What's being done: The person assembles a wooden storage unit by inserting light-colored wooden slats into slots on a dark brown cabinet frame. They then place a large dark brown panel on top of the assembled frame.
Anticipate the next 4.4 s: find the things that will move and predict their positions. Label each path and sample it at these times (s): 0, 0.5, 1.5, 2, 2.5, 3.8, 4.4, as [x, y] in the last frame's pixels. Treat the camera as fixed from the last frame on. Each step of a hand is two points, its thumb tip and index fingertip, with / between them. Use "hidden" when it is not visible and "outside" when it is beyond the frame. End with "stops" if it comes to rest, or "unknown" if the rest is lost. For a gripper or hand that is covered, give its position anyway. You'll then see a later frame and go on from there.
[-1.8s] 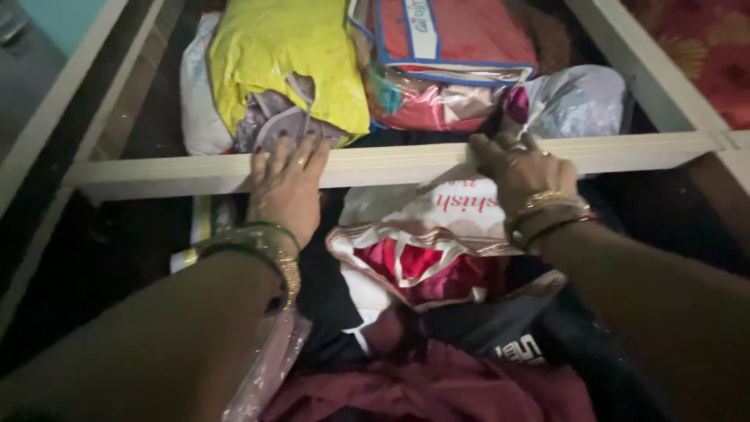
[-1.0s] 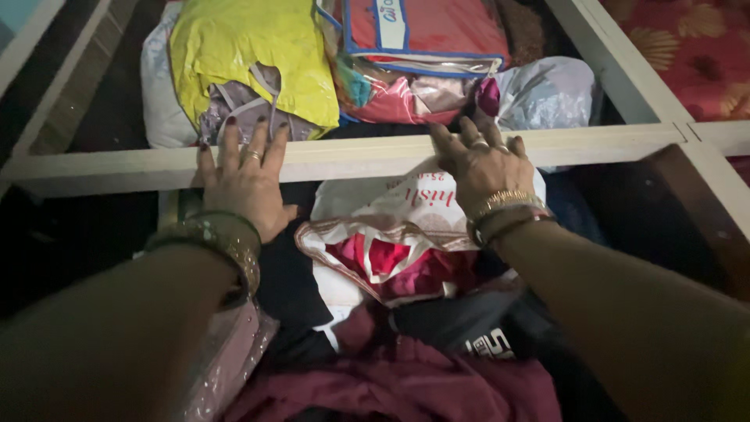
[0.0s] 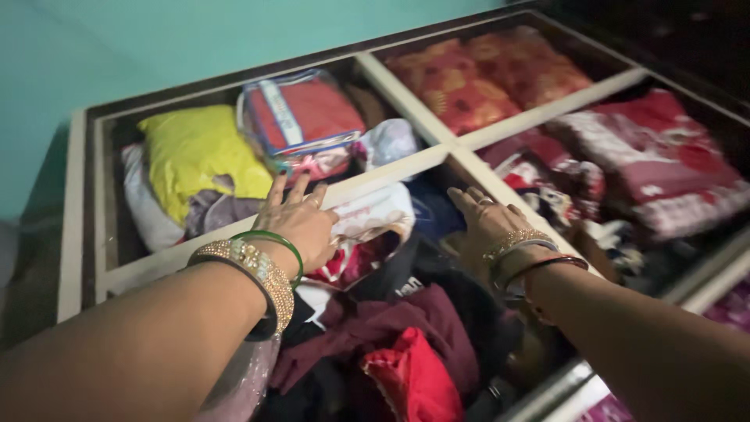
left hand: [328, 249]/[330, 220] [469, 319]/[469, 280] outside outside outside outside outside
right hand: [454, 239]/[456, 189] [670, 335]/[690, 276] outside outside outside unknown

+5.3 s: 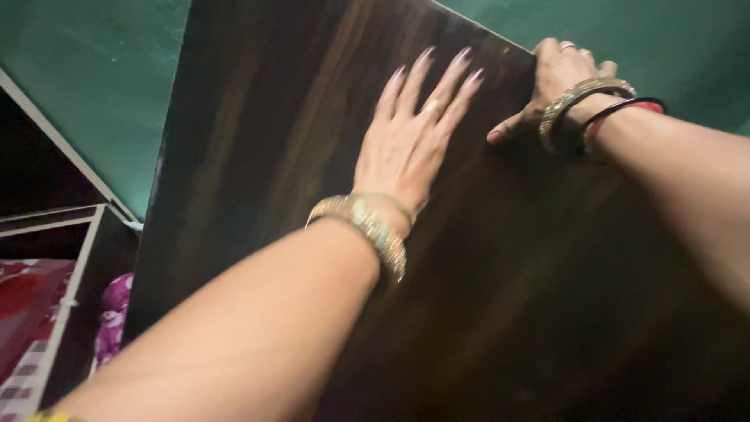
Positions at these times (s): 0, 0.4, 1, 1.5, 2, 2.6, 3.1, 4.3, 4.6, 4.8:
large dark brown wood-grain panel: [428, 270] [446, 368] outside outside outside outside outside outside outside outside
left hand: [422, 138]/[474, 69] [593, 121]/outside unknown
right hand: [492, 146]/[549, 57] [602, 164]/[676, 51] unknown

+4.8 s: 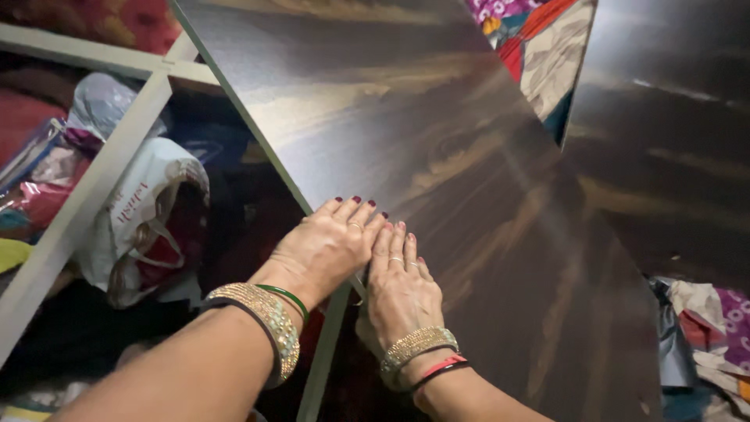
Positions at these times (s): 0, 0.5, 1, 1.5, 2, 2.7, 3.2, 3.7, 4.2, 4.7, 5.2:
large dark brown wood-grain panel: [451, 188] [424, 210] [412, 225] [405, 208] [395, 198] [434, 210] [442, 230] [436, 228] [446, 227] [453, 239] [444, 250]
left hand: [361, 242]/[375, 213] [333, 254]/[348, 228] [333, 272]/[332, 244] [355, 259]/[355, 220] [376, 260]/[374, 219] [409, 260]/[393, 225] [409, 263]/[398, 228] [410, 261]/[398, 226] [409, 260]/[395, 229] [419, 266]/[392, 242] [457, 271]/[433, 239]
right hand: [387, 275]/[390, 222] [335, 309]/[362, 239] [347, 293]/[347, 251] [359, 307]/[373, 228] [373, 293]/[379, 229] [433, 256]/[443, 221] [434, 279]/[449, 224] [440, 304]/[451, 223] [436, 302]/[449, 223] [447, 301]/[435, 232] [480, 322]/[465, 266]

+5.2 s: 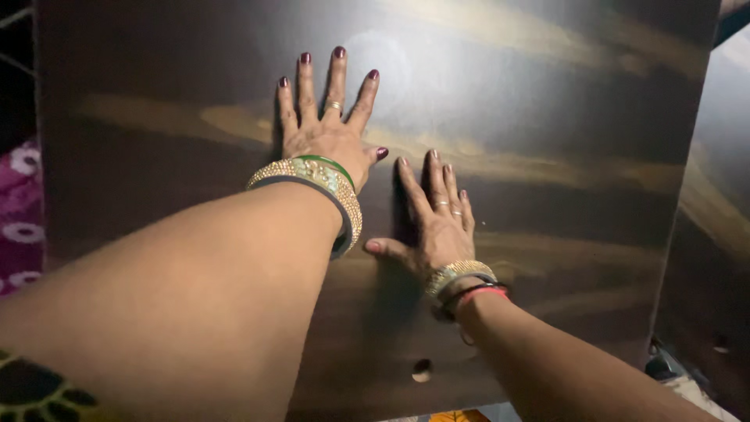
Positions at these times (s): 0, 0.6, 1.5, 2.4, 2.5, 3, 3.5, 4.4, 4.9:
large dark brown wood-grain panel: [381, 105] [368, 129] [441, 170] [544, 298] [534, 326] outside [741, 243] outside outside
left hand: [380, 150]/[375, 75] [443, 245]/[399, 123] outside/[568, 263] outside outside outside outside/[636, 399] [361, 166]/[399, 89] [358, 132]/[380, 73]
right hand: [367, 254]/[403, 164] [402, 303]/[496, 207] outside/[578, 263] outside outside outside outside [469, 270]/[406, 100] [387, 154]/[385, 87]

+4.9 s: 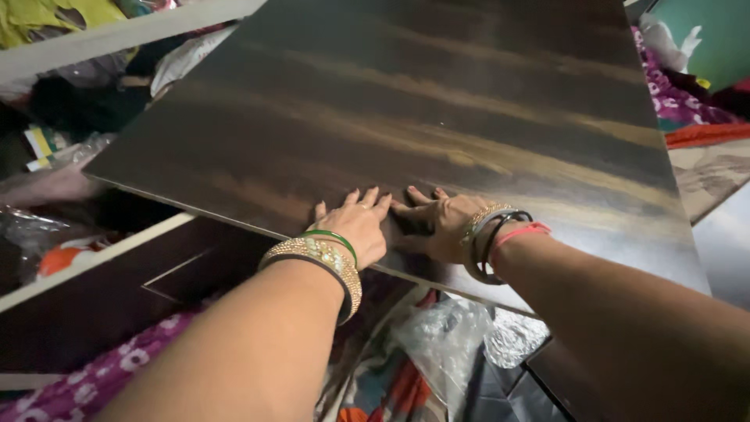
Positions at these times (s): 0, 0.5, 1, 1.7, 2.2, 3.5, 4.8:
large dark brown wood-grain panel: [422, 105] [419, 89] [401, 79] [347, 71] [333, 75] [261, 125] [365, 143]
left hand: [371, 234]/[386, 193] [362, 209]/[366, 166] [355, 178]/[353, 128] [219, 79]/[179, 58] [174, 69]/[173, 99] [100, 170]/[66, 141] [394, 186]/[378, 150]
right hand: [392, 253]/[390, 203] [388, 212]/[374, 178] [368, 132]/[377, 107] [263, 106]/[279, 77] [252, 105]/[263, 78] [139, 172]/[150, 139] [542, 182]/[587, 179]

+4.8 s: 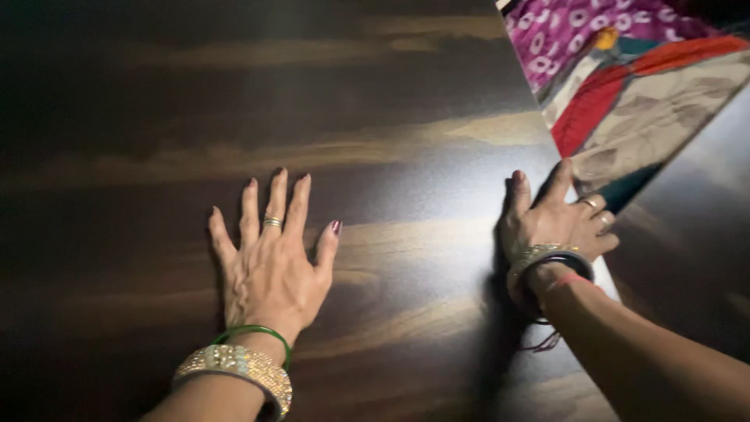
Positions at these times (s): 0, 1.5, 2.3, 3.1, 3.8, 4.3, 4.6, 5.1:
large dark brown wood-grain panel: [281, 164] outside [148, 45] [115, 62] [53, 60] [37, 69] [33, 90] [43, 136]
left hand: [331, 227]/[300, 175] [244, 29]/[199, 3] [204, 89]/[149, 65] [169, 144]/[107, 122] [117, 154]/[62, 127] [112, 179]/[48, 150] [107, 217]/[41, 180] [113, 297]/[36, 257]
right hand: [517, 175]/[569, 161] outside [261, 63]/[245, 17] [190, 144]/[180, 107] [145, 150]/[175, 132] [156, 161]/[184, 159] [158, 192]/[180, 186] [175, 278]/[201, 256]

